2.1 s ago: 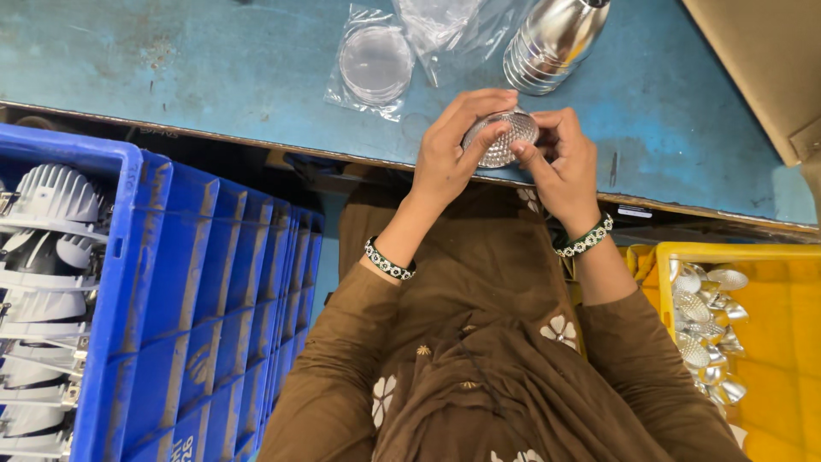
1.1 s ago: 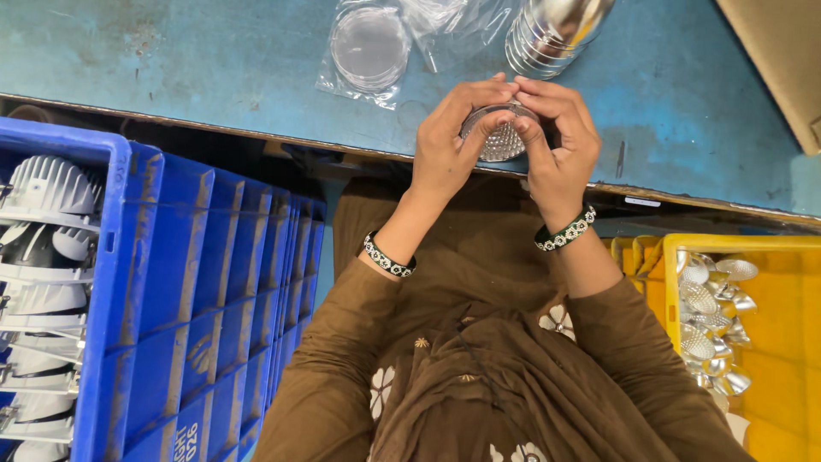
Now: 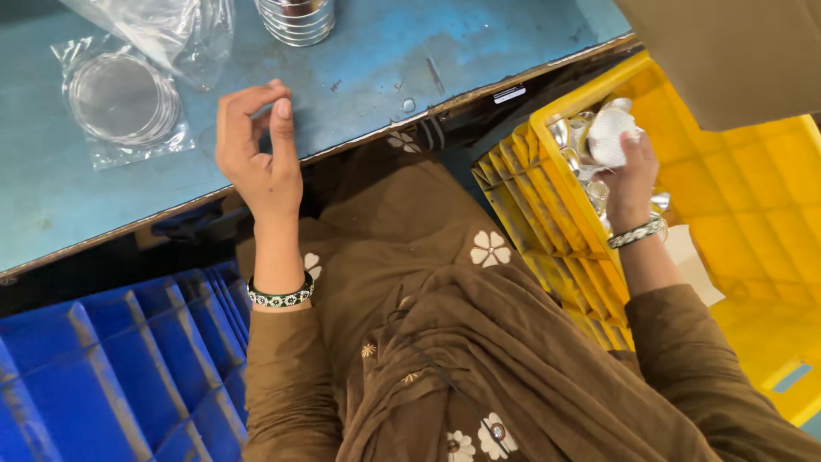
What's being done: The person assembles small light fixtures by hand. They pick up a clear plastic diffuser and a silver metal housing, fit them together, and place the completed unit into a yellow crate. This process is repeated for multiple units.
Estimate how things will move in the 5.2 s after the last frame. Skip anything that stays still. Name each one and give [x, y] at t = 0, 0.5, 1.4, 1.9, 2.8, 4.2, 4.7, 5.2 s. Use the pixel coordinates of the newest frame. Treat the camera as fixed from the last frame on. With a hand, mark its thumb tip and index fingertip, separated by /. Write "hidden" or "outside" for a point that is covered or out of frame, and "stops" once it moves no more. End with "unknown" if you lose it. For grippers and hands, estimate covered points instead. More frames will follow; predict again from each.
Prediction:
silver reflector housing: outside outside outside outside outside [301, 112] [305, 112] [314, 111]
clear plastic diffuser disc: [118, 96] [118, 96] [118, 96] [118, 96] [130, 117] [317, 110] [325, 109] [333, 114]
left hand: [284, 98]/[282, 91] [294, 99]/[293, 98] [170, 136]/[67, 78] [144, 130]/[55, 73] [145, 164]/[68, 82] [338, 168]/[271, 84] [343, 170]/[277, 86] [346, 167]/[281, 91]
right hand: [625, 140]/[615, 135] [651, 145]/[640, 149] [583, 145]/[581, 144] [545, 132]/[543, 135] [260, 15]/outside [344, 114]/[359, 109] [347, 105]/[364, 103] [352, 85]/[357, 91]

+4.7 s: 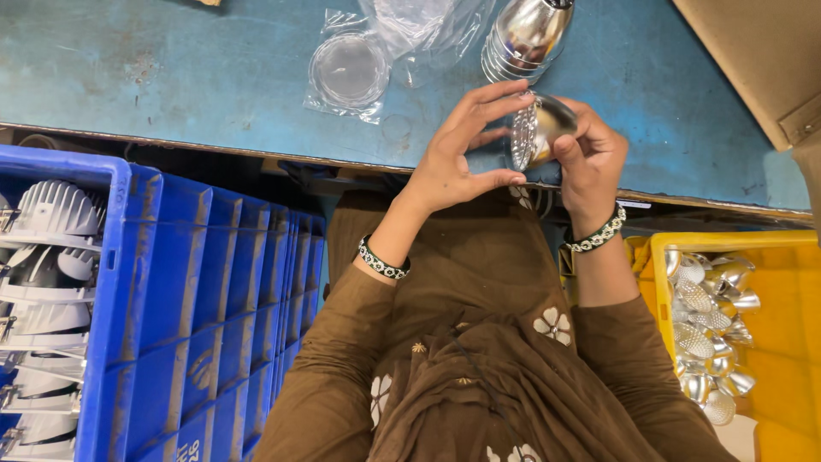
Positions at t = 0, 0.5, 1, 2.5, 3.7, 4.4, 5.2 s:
silver reflector housing: [543, 131] [544, 133] [543, 134] [519, 122] [526, 128] [518, 146] [555, 160]
clear plastic diffuser disc: [522, 133] [522, 140] [521, 140] [514, 133] [526, 146] [517, 153] [559, 163]
left hand: [525, 187]/[528, 101] [528, 186]/[530, 106] [530, 186]/[531, 106] [524, 158]/[526, 120] [520, 154]/[535, 113] [507, 145]/[516, 113] [514, 135]/[504, 79]
right hand: [561, 141]/[561, 146] [567, 128]/[553, 133] [567, 130]/[555, 137] [524, 135]/[540, 119] [545, 147]/[553, 125] [518, 153]/[536, 118] [570, 165]/[578, 136]

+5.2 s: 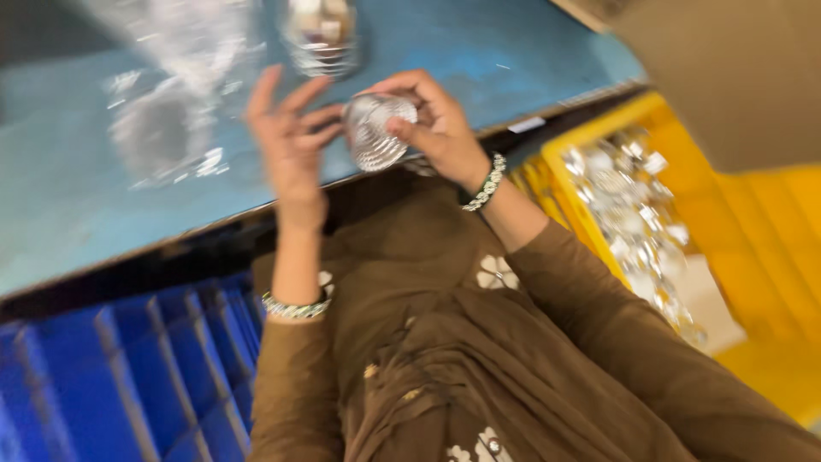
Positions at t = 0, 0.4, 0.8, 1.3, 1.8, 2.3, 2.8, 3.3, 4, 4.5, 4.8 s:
silver reflector housing: [380, 130] [625, 169] hidden hidden hidden hidden hidden hidden hidden hidden hidden
clear plastic diffuser disc: [380, 133] [628, 170] hidden hidden hidden hidden hidden hidden hidden hidden hidden
silver reflector housing: [319, 22] [319, 22] [319, 22] [319, 22] [319, 22] [289, 9] [336, 9] [369, 37] [367, 52] [358, 81] [362, 89]
clear plastic diffuser disc: [160, 131] [160, 131] [160, 131] [160, 131] [160, 131] [151, 127] [140, 131] [222, 118] [323, 94] [335, 99] [338, 109]
left hand: [309, 134]/[278, 79] [337, 112]/[329, 92] [158, 163]/[148, 153] [172, 167]/[85, 109] [152, 158]/[79, 108] [157, 180]/[88, 110] [152, 173]/[58, 106] [173, 164]/[142, 91] [338, 148]/[282, 66] [346, 162]/[278, 87] [346, 165]/[281, 95]
right hand: [396, 128]/[390, 94] [635, 166]/[632, 157] [636, 166]/[666, 158] [541, 146]/[540, 143] [320, 97]/[314, 55] [276, 11]/outside outside/[357, 9] [389, 39]/[360, 35] [403, 40]/[373, 60] [365, 91]/[367, 88] [366, 103]/[368, 92]

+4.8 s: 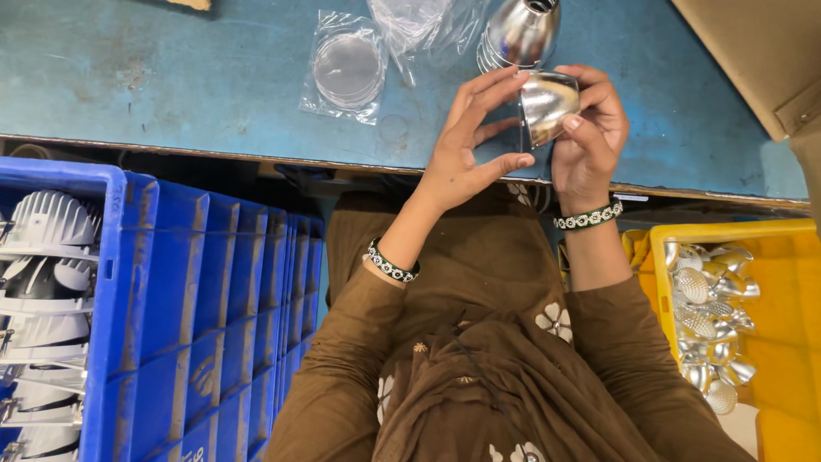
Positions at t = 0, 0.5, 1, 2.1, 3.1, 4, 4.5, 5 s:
silver reflector housing: [548, 108] [544, 110] [545, 108] [540, 101] [519, 111] [544, 132] [515, 101] [516, 99]
clear plastic diffuser disc: [523, 115] [517, 113] [518, 114] [514, 106] [510, 113] [544, 138] [512, 103] [500, 102]
left hand: [532, 164]/[519, 83] [526, 164]/[508, 75] [523, 166]/[509, 80] [524, 161]/[501, 76] [530, 151]/[506, 85] [529, 158]/[524, 102] [496, 115]/[475, 65] [515, 146]/[481, 70]
right hand: [573, 121]/[577, 113] [564, 131]/[573, 114] [545, 133]/[545, 101] [541, 130]/[541, 89] [537, 143]/[577, 70] [535, 131]/[544, 104] [524, 140]/[541, 66] [497, 146]/[527, 80]

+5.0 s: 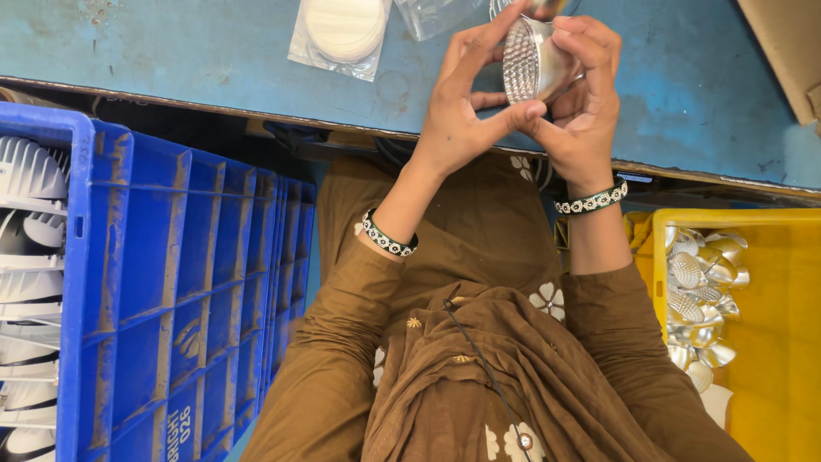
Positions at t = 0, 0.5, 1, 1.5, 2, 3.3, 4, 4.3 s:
silver reflector housing: [536, 60] [533, 68] [550, 66] [549, 76] [536, 76] [539, 102] [643, 235] [710, 298]
clear plastic diffuser disc: [521, 62] [518, 68] [527, 69] [527, 77] [522, 83] [538, 107] [643, 237] [710, 298]
left hand: [539, 114]/[510, 20] [537, 122]/[512, 28] [538, 125]/[517, 41] [541, 135]/[531, 54] [540, 121]/[531, 51] [534, 104]/[543, 60] [543, 80]/[540, 44] [559, 87]/[561, 68]
right hand: [517, 112]/[561, 37] [509, 111]/[558, 46] [550, 97]/[570, 36] [552, 103]/[570, 46] [540, 104]/[551, 47] [543, 91]/[562, 70] [662, 225]/[661, 208] [730, 301]/[721, 296]

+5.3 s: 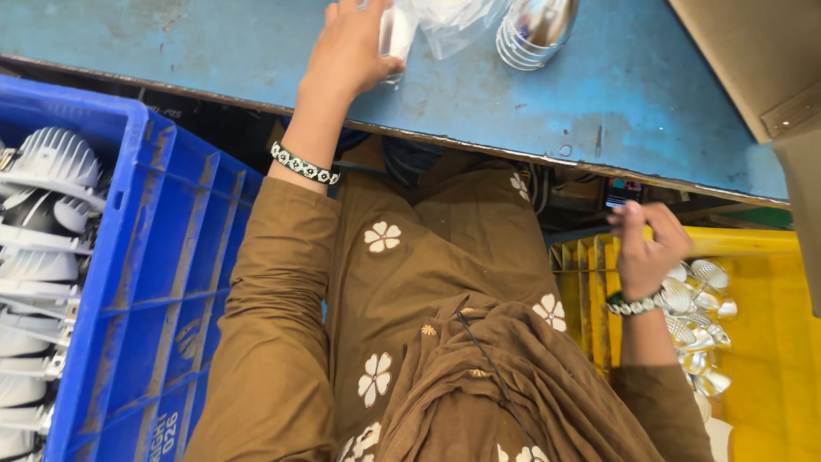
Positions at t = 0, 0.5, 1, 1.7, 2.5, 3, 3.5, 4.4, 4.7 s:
silver reflector housing: [541, 19] [548, 23] [544, 17] [552, 38] [531, 96] [512, 113] [511, 108] [548, 109] [552, 114]
clear plastic diffuser disc: [389, 35] [399, 43] [396, 38] [391, 32] [386, 40] [407, 35] [442, 56] [508, 95] [513, 103]
left hand: [401, 69]/outside [412, 78]/outside [408, 81]/[406, 7] [406, 67]/[402, 7] [394, 69]/[398, 7] [419, 54]/outside unknown
right hand: [632, 201]/[621, 215] [551, 29]/outside [561, 12]/[569, 1] [557, 33]/[571, 30] [576, 77]/[563, 81] [559, 97]/[547, 108] [553, 87]/[539, 96] [616, 90]/[582, 84] [621, 92]/[582, 83]

